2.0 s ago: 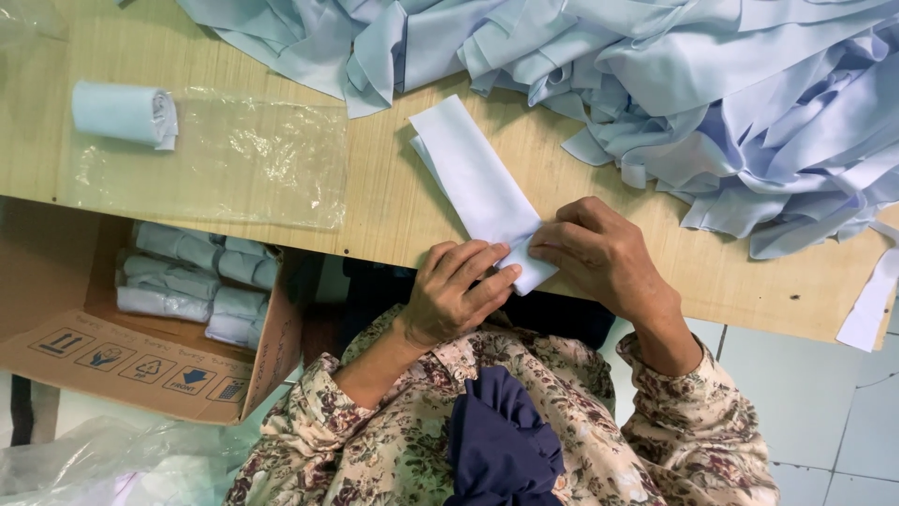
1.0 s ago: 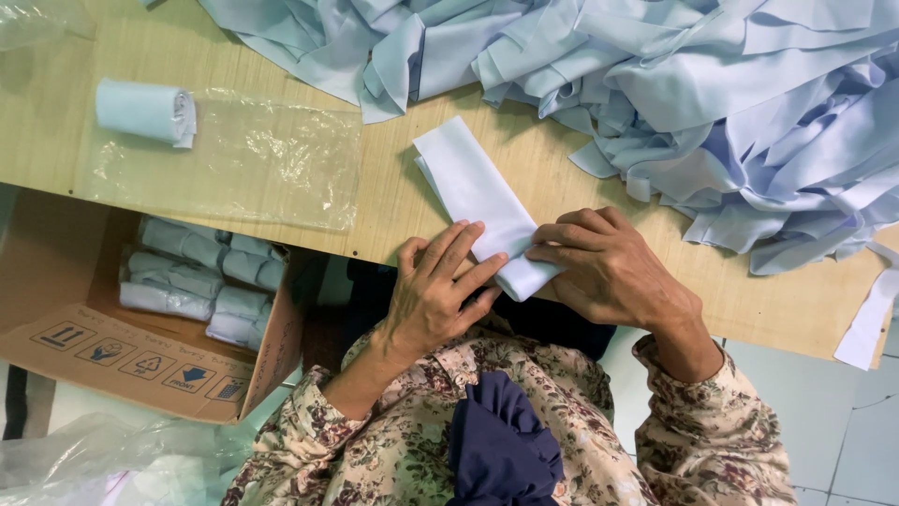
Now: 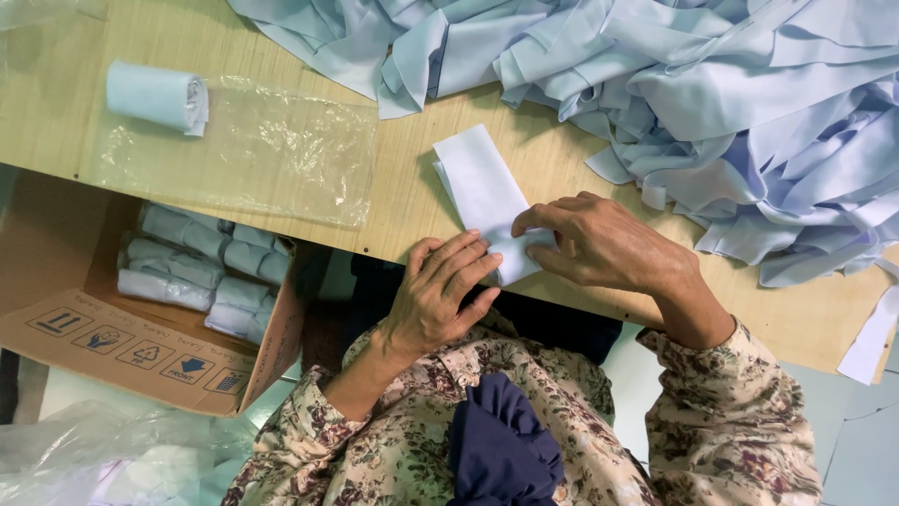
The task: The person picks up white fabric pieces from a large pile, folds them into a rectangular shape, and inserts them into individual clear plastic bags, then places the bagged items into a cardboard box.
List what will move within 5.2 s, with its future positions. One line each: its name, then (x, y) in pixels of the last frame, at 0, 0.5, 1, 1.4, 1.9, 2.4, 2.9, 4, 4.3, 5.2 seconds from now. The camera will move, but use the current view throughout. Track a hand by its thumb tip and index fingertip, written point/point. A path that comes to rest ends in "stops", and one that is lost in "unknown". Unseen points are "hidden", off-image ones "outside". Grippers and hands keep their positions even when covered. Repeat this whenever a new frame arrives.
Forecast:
white fabric piece, folded and rolled: (487, 204) (487, 202) (489, 202) (484, 204) (476, 209) (461, 201) (455, 202) (463, 224) (465, 224) (463, 214)
left hand: (498, 290)/(503, 256) (503, 289)/(503, 252) (498, 285)/(496, 248) (505, 286)/(486, 233) (483, 284)/(478, 243) (475, 278)/(466, 247) (475, 281)/(464, 236) (467, 259)/(448, 232) (487, 277)/(460, 235) (464, 238)/(426, 218)
right hand: (537, 253)/(519, 234) (523, 239)/(507, 223) (534, 274)/(522, 225) (540, 256)/(513, 234) (541, 252)/(510, 238) (516, 240)/(489, 229) (495, 223)/(477, 202) (481, 271)/(472, 231) (485, 264)/(473, 229) (478, 209)/(482, 183)

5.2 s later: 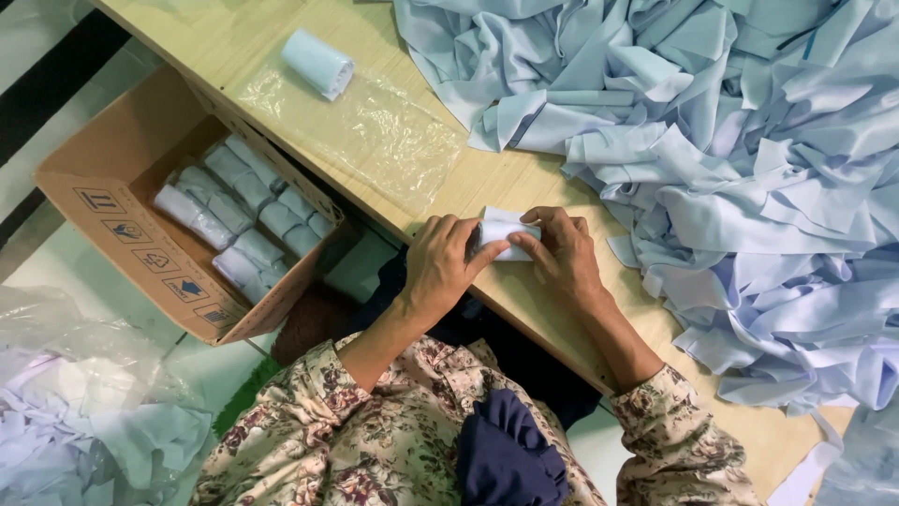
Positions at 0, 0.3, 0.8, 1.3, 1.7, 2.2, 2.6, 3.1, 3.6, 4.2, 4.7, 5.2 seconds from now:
white fabric piece, folded and rolled: (506, 233) (509, 235) (511, 224) (497, 229) (494, 235) (502, 211) (507, 194) (470, 185) (412, 161) (423, 169) (412, 165) (378, 167)
white fabric roll: (317, 63) (317, 63) (317, 63) (317, 63) (317, 63) (317, 63) (345, 99) (335, 86) (332, 89) (330, 84) (331, 83) (336, 102)
small clear plastic bag: (354, 128) (354, 128) (354, 128) (354, 128) (354, 128) (364, 125) (387, 136) (368, 124) (360, 126) (368, 130) (367, 132) (373, 150)
left hand: (504, 247)/(479, 223) (497, 239)/(508, 221) (508, 235)/(506, 201) (498, 236)/(500, 188) (447, 192)/(443, 167) (431, 178)/(427, 171) (455, 184)/(452, 180) (461, 176)/(459, 169) (464, 187)/(467, 179) (440, 202)/(432, 164) (431, 200)/(442, 172) (433, 208)/(446, 180)
right hand: (516, 237)/(526, 219) (508, 229)/(522, 216) (512, 226)/(517, 197) (499, 234)/(506, 216) (498, 238)/(507, 218) (504, 208)/(515, 196) (514, 192)/(526, 181) (475, 197)/(492, 186) (426, 183)/(429, 177) (427, 170)/(428, 161) (431, 191)/(426, 162) (442, 193)/(438, 183)

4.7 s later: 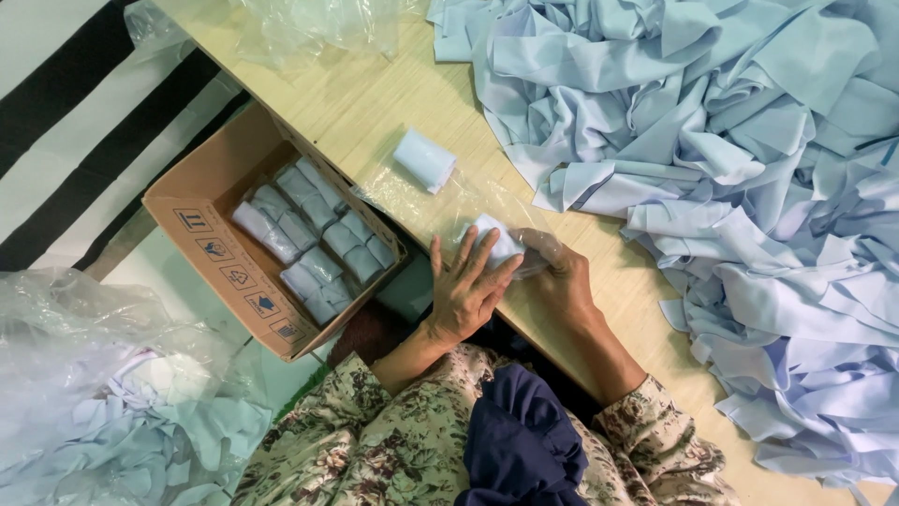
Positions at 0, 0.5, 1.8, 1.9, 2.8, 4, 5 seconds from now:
white fabric piece, folded and rolled: (493, 242) (460, 236) (431, 234) (427, 232) (427, 238) (422, 223) (390, 187)
white fabric roll: (424, 160) (424, 173) (416, 178) (410, 178) (414, 178) (415, 164) (411, 155)
small clear plastic bag: (454, 207) (455, 218) (438, 220) (433, 218) (438, 223) (434, 218) (448, 211)
left hand: (507, 273)/(523, 254) (512, 285)/(527, 265) (459, 256)/(459, 223) (459, 257)/(460, 223) (401, 213)/(394, 201) (420, 221)/(421, 191) (458, 230)/(436, 185)
right hand: (508, 264)/(507, 240) (512, 256)/(509, 246) (479, 252)/(492, 258) (477, 246)/(486, 250) (474, 245)/(472, 263) (458, 256)/(468, 250) (526, 277)/(532, 250)

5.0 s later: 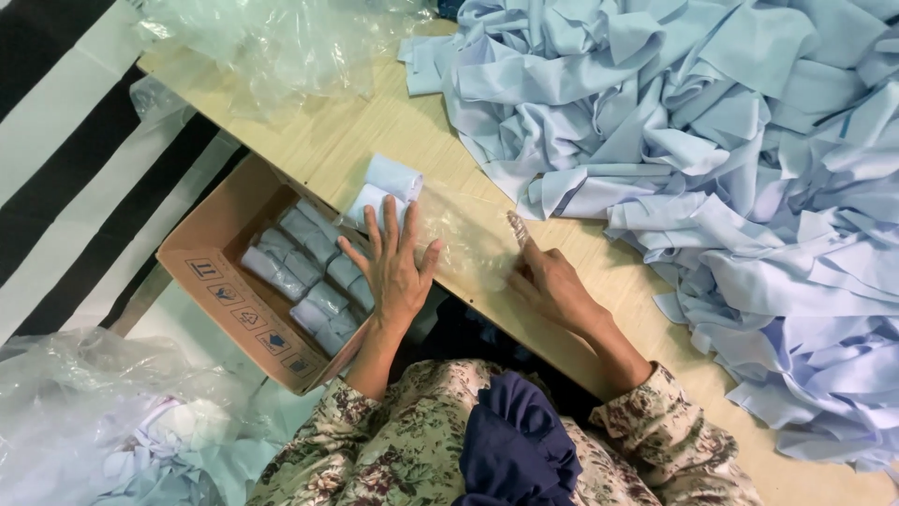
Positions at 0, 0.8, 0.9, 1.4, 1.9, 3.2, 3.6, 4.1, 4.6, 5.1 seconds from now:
white fabric piece, folded and rolled: (377, 211) (374, 185) stops
white fabric roll: (393, 179) (384, 152) stops
small clear plastic bag: (435, 228) (416, 194) stops
left hand: (441, 243)/(415, 203) (620, 250)/(637, 201) (661, 268)/(687, 224) (673, 227)/(705, 221) (634, 154)/(640, 150) (664, 226)/(696, 234) (669, 229)/(695, 235) (659, 198)/(684, 195) (665, 193)/(655, 182) (688, 248)/(707, 230)
right hand: (511, 280)/(515, 254) (808, 290)/(817, 275) (856, 296)/(879, 279) (875, 240)/outside (828, 241)/(833, 247) outside (745, 229)/(769, 218) outside outside (655, 263)/(699, 221)

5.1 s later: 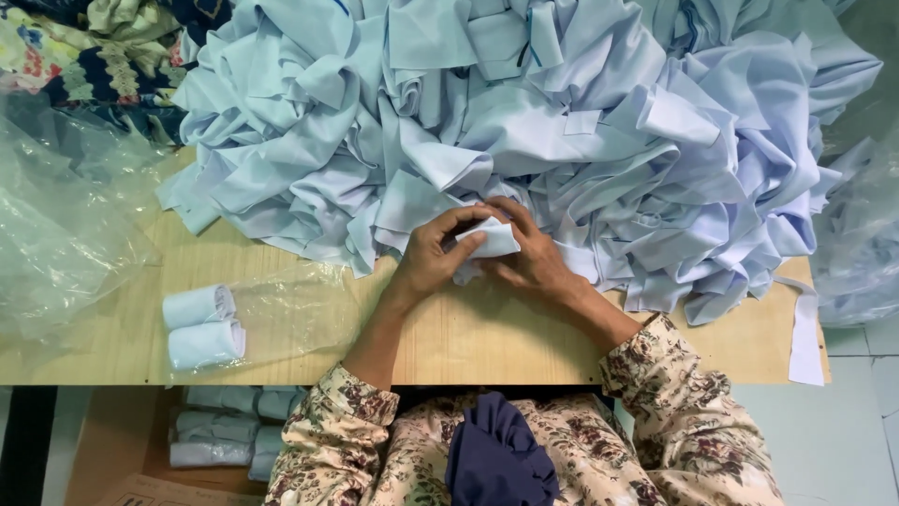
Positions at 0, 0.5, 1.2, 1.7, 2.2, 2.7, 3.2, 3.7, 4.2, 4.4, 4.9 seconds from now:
large curved white fabric piece: hidden (467, 178) (431, 202) (503, 230) (546, 242) (485, 230) (494, 317) (496, 314) (497, 315) (498, 321) (496, 333)
angular white fabric piece: hidden hidden hidden hidden (597, 284) (559, 272) (535, 348) (534, 345) (528, 340) stops
left hand: (486, 235)/(490, 211) (460, 204)/(453, 206) (414, 230)/(418, 191) (516, 297)/(522, 283) (463, 232)/(452, 228) (395, 204)/(396, 201) (385, 309)/(388, 300) (375, 312)/(375, 296) (424, 361)/(415, 336) (396, 358)/(405, 346) (384, 374)/(396, 369)
right hand: (476, 259)/(480, 207) (531, 204)/(516, 194) (599, 179)/(606, 152) (530, 244)/(510, 218) (631, 240)/(604, 229) (564, 220)/(547, 188) (568, 301)/(545, 269) (611, 283)/(614, 260) (561, 326)/(565, 311) (578, 342)/(576, 337) (590, 378)/(582, 373)

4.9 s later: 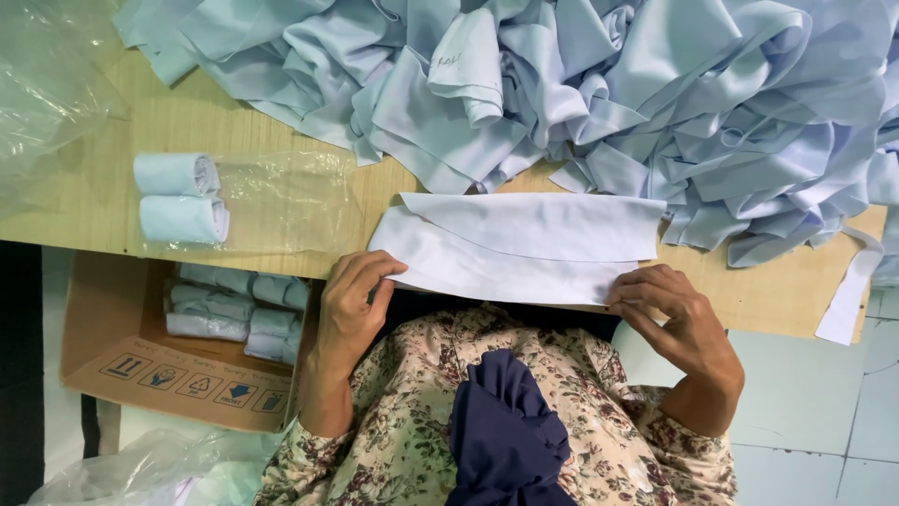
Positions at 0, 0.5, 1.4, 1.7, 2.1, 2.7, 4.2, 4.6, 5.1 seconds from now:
large curved white fabric piece: (517, 246) (556, 193) (468, 128) (468, 128) (468, 128) (468, 128) (482, 173) (449, 203) (463, 276)
angular white fabric piece: (550, 253) (548, 248) (547, 224) (551, 228) (564, 228) (606, 266) (616, 262) stops
left hand: (389, 274)/(404, 271) (384, 221)/(386, 206) (439, 220)/(439, 192) (399, 194)/(402, 180) (486, 264)/(480, 211) (497, 250)/(502, 257) (457, 260)/(456, 249) (498, 277)/(458, 199) (502, 347)/(517, 338)
right hand: (615, 308)/(607, 302) (690, 144)/(693, 133) (614, 222)/(611, 192) (630, 219)/(633, 217) (671, 195)/(665, 200) (756, 234)/(738, 246) (547, 200)/(553, 181) (485, 283)/(492, 202) (472, 344)/(449, 299)

